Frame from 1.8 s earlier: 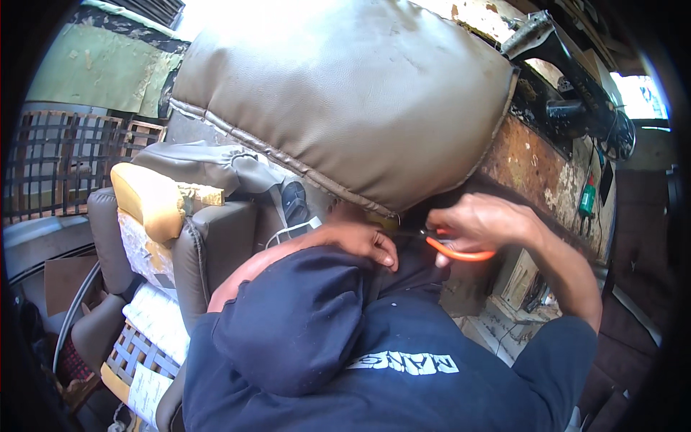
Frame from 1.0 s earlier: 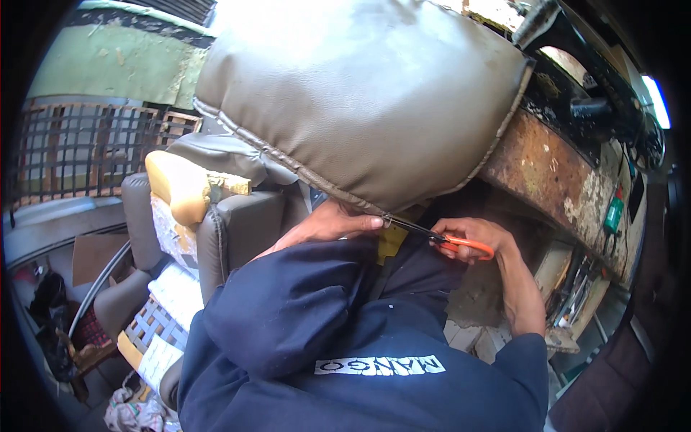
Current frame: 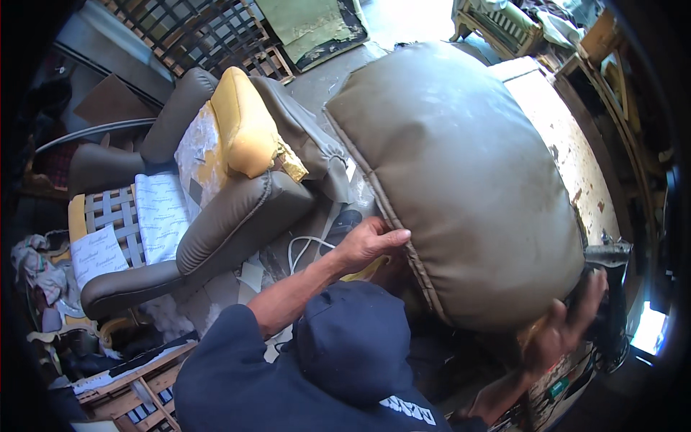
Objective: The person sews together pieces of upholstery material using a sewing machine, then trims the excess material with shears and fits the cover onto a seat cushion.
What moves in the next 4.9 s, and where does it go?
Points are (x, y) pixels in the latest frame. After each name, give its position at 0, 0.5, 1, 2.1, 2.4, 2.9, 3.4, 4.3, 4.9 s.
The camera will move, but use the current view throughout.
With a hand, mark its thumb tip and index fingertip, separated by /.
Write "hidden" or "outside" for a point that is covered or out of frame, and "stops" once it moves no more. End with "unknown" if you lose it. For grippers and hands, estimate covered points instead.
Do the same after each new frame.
brown leather cushion cover: (459, 189) (457, 172) (452, 176) (438, 133) (438, 133) (438, 133) (440, 132) (446, 134) (458, 133)
orange-handled shears: (533, 364) (554, 346) (554, 346) (554, 346) (556, 343) (557, 340) (415, 299) (400, 295) (445, 273)
left hand: (399, 225)/(409, 228) (346, 88)/(348, 91) (311, 87)/(321, 88) (329, 200)/(326, 186) (329, 178)/(344, 180) (368, 205)/(358, 186) (352, 204)/(355, 207) (324, 198)/(320, 201) (423, 200)/(429, 193)
right hand: (558, 291)/(583, 269) (515, 257)/(534, 235) (556, 256)/(584, 255) (573, 248)/(584, 237) (561, 330)/(572, 324) (553, 348)/(573, 336) (400, 317)/(413, 277) (385, 307)/(389, 270) (434, 279)/(430, 264)

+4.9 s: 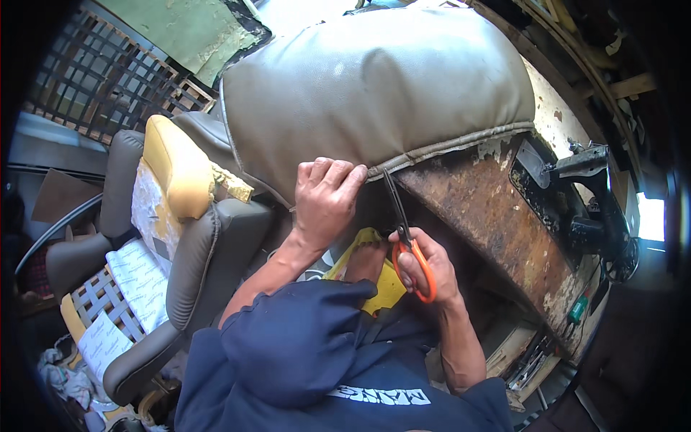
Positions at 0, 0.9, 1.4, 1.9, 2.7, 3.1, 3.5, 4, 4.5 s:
brown leather cushion cover: (373, 97) (368, 96) (372, 103) (371, 101) (381, 99) (399, 84) (405, 55) (422, 36) (499, 120)
orange-handled shears: (408, 246) (382, 245) (364, 258) (369, 253) (420, 247) (513, 237) (577, 244) stops
left hand: (359, 180)/(362, 171) (354, 186)/(354, 182) (330, 182)/(327, 181) (337, 196)/(332, 195) (349, 204)/(345, 193) (347, 166)/(370, 152) (313, 137)/(327, 122) (173, 16)/outside (320, 53)/(327, 51)
right hand: (397, 257)/(391, 241) (394, 254)/(360, 237) (374, 270)/(343, 254) (380, 272)/(346, 251) (401, 273)/(382, 239) (468, 239)/(492, 214) (506, 177)/(536, 155) (606, 101)/(617, 71) (479, 249)/(477, 226)

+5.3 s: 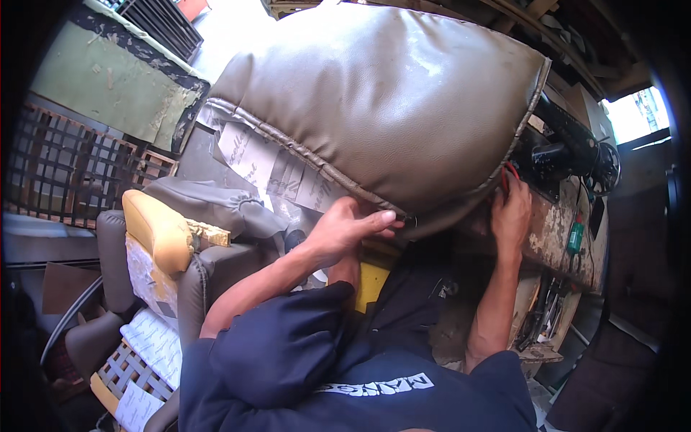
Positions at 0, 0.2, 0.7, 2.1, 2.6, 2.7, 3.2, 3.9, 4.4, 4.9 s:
brown leather cushion cover: (389, 113) (393, 114) (377, 112) (376, 95) (377, 100) (383, 102) (281, 56) (299, 106) (292, 109) (292, 112)
left hand: (392, 214)/(394, 205) (401, 218)/(400, 216) (366, 184)/(375, 180) (335, 173)/(345, 164) (296, 144)/(311, 140) (268, 120)/(286, 114) (149, 41)/(161, 31) (324, 179)/(343, 177) (331, 199)/(343, 210) (352, 209)/(362, 226)
right hand: (499, 190)/(508, 169) (502, 188)/(511, 166) (499, 185)/(508, 166) (403, 223)/(385, 218) (398, 205)/(399, 207) (403, 206)/(405, 211) (377, 41)/(365, 36) (422, 51)/(424, 52) (425, 71)/(434, 66) (431, 68)/(440, 57)

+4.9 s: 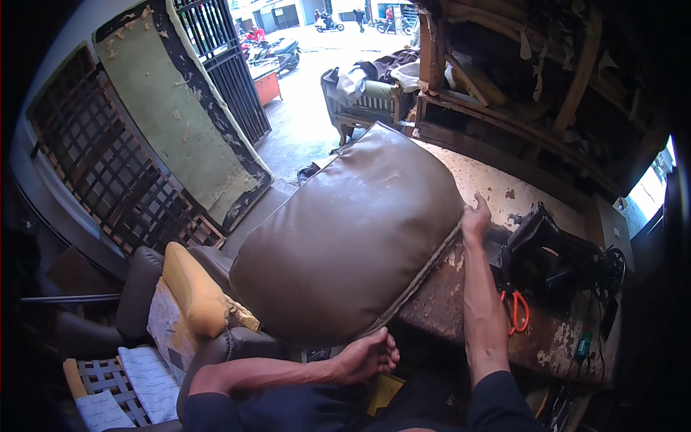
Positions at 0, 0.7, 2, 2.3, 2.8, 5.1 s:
brown leather cushion cover: (348, 235) (358, 229) (370, 231) (361, 229) (355, 238) (341, 228)
left hand: (385, 327)/(390, 342) (433, 233)/(443, 220) (445, 248)/(459, 234) (437, 238)/(450, 226) (440, 226)/(452, 217) (434, 209)/(443, 198)
right hand: (467, 204)/(475, 193) (464, 205)/(465, 203) (472, 211)/(481, 207) (392, 307)/(403, 284) (426, 295)/(419, 289) (361, 337)/(372, 336)

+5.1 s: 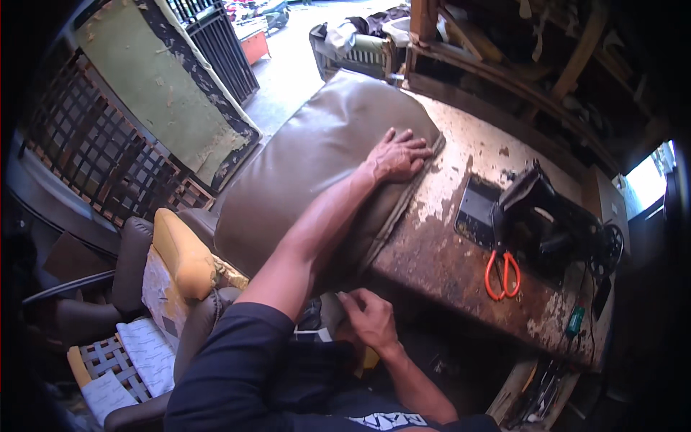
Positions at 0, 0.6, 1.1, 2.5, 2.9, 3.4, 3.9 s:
brown leather cushion cover: (324, 178) (331, 199) hidden (331, 197) stops
left hand: (423, 159)/(433, 148) (408, 171)/(406, 155) unknown
right hand: (344, 293)/(356, 293) (347, 291)/(352, 294) (426, 180)/(429, 180) (381, 287)/(386, 277) (385, 280)/(388, 277) (383, 292)/(387, 290) (381, 313)/(387, 310)

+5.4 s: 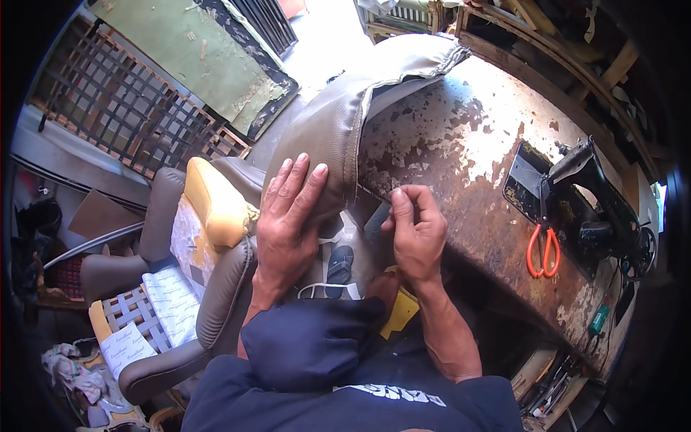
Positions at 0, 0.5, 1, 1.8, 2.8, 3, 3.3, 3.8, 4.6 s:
brown leather cushion cover: (340, 124) (337, 129) (334, 129) (335, 130) (340, 126) (336, 129) (339, 121) (346, 124) (382, 153)
left hand: (314, 214)/(324, 170) (320, 215)/(329, 173) (320, 214)/(330, 174) (327, 216)/(337, 176) (325, 218)/(334, 177) (329, 218)/(333, 178) (321, 219)/(327, 179) (316, 225)/(323, 186) (309, 254)/(321, 228)
right hand: (380, 199)/(379, 199) (349, 209)/(358, 204) (356, 218)/(362, 209) (360, 218)/(365, 208) (351, 225)/(356, 225) (330, 299)/(337, 298) (348, 230)/(351, 210) (395, 165)/(382, 175) (383, 227)/(381, 232)

